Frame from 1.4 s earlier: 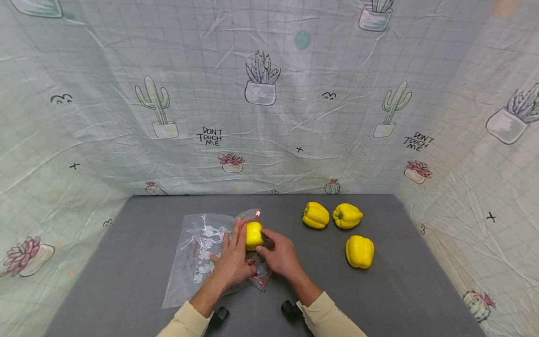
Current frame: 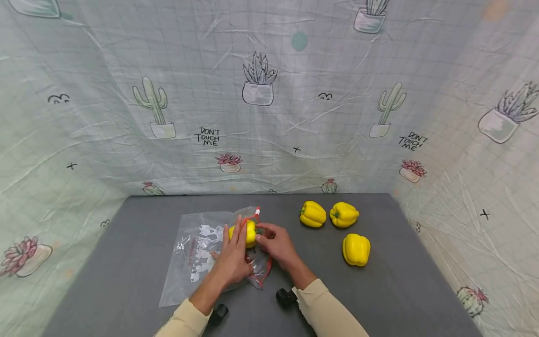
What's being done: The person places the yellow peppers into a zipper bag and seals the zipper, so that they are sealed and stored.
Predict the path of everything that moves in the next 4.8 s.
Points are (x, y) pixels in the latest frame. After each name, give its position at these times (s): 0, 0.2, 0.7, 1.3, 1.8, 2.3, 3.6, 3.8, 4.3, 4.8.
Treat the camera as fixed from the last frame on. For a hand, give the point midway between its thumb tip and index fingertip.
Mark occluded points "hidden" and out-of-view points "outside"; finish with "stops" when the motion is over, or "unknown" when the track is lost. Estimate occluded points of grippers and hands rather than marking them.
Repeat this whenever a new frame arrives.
yellow bell pepper: (243, 234) (241, 233) (238, 232) (233, 231) stops
right hand: (254, 233) (251, 233) (247, 231) (245, 229) (242, 229) (246, 230) (299, 202) (306, 201) (314, 201) (314, 203)

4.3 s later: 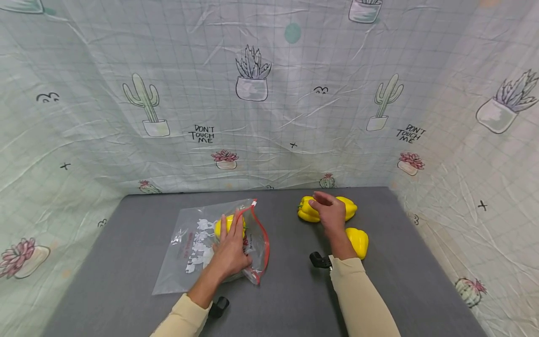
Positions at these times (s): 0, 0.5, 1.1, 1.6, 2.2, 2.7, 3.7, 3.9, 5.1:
yellow bell pepper: (308, 210) (308, 210) (306, 208) (304, 209) (304, 211) (298, 212) (284, 217) (282, 218) (266, 227)
right hand: (312, 197) (312, 199) (308, 205) (307, 206) (305, 206) (299, 208) (284, 212) (282, 214) (267, 223)

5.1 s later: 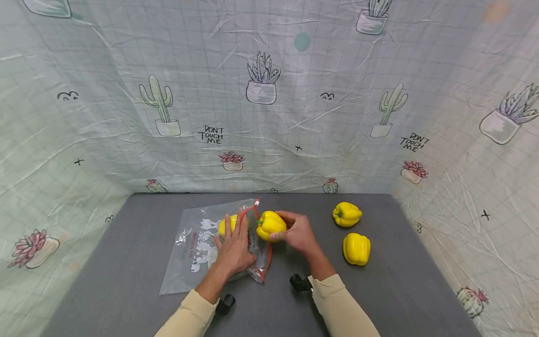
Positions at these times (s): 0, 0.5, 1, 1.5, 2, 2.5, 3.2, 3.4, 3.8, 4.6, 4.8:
yellow bell pepper: (271, 226) (264, 228) (263, 228) (260, 229) (257, 231) (255, 230) (252, 226) (252, 226) (250, 224) (245, 220) (244, 221)
right hand: (271, 223) (263, 226) (260, 226) (258, 227) (252, 229) (257, 229) (257, 231) (258, 232) (255, 229) stops

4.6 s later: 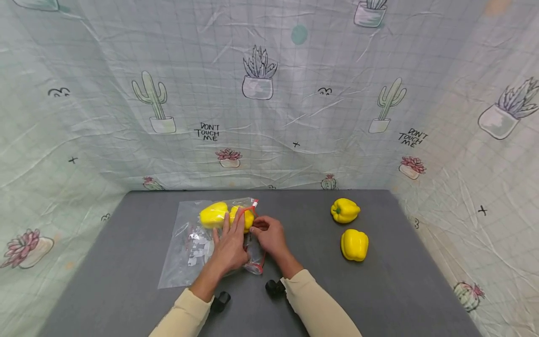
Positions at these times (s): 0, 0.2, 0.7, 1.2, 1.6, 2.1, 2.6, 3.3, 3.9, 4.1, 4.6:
yellow bell pepper: (243, 218) (242, 218) (239, 217) (238, 216) (232, 215) (228, 215) (222, 216) stops
right hand: (249, 226) (250, 225) (246, 222) (246, 222) (244, 222) (240, 224) (237, 232) (258, 219) (314, 197) (329, 194) (347, 198)

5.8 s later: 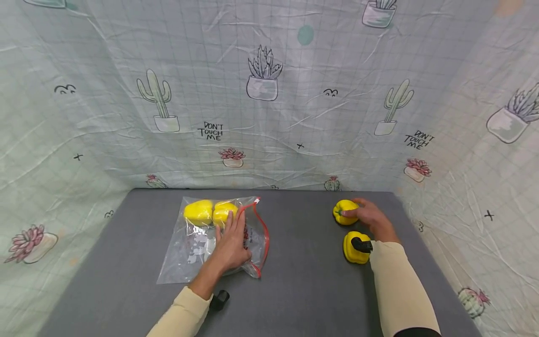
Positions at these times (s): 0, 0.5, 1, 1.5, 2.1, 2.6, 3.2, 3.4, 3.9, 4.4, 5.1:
yellow bell pepper: (346, 212) (345, 209) (338, 206) (334, 206) (330, 205) (328, 207) (320, 211) (321, 212) (318, 213) (311, 214) (304, 221)
right hand: (348, 207) (348, 206) (340, 204) (337, 203) (333, 203) (330, 203) (322, 206) (322, 207) (319, 210) (314, 212) (308, 217)

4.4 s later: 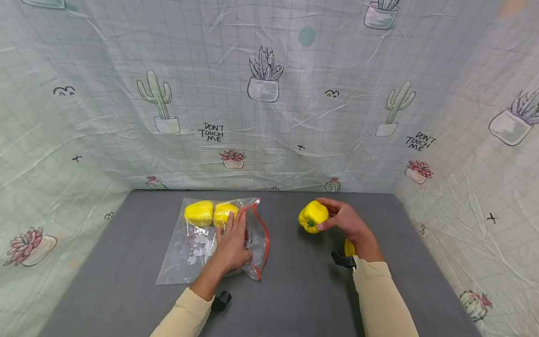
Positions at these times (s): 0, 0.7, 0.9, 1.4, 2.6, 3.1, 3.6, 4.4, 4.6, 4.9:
yellow bell pepper: (313, 216) (306, 222) (305, 223) (301, 225) (292, 231) (288, 234) (283, 236) (278, 239) (276, 240) (273, 241)
right hand: (315, 214) (308, 218) (307, 220) (303, 222) (293, 229) (288, 232) (284, 233) (278, 237) (277, 237) (273, 238)

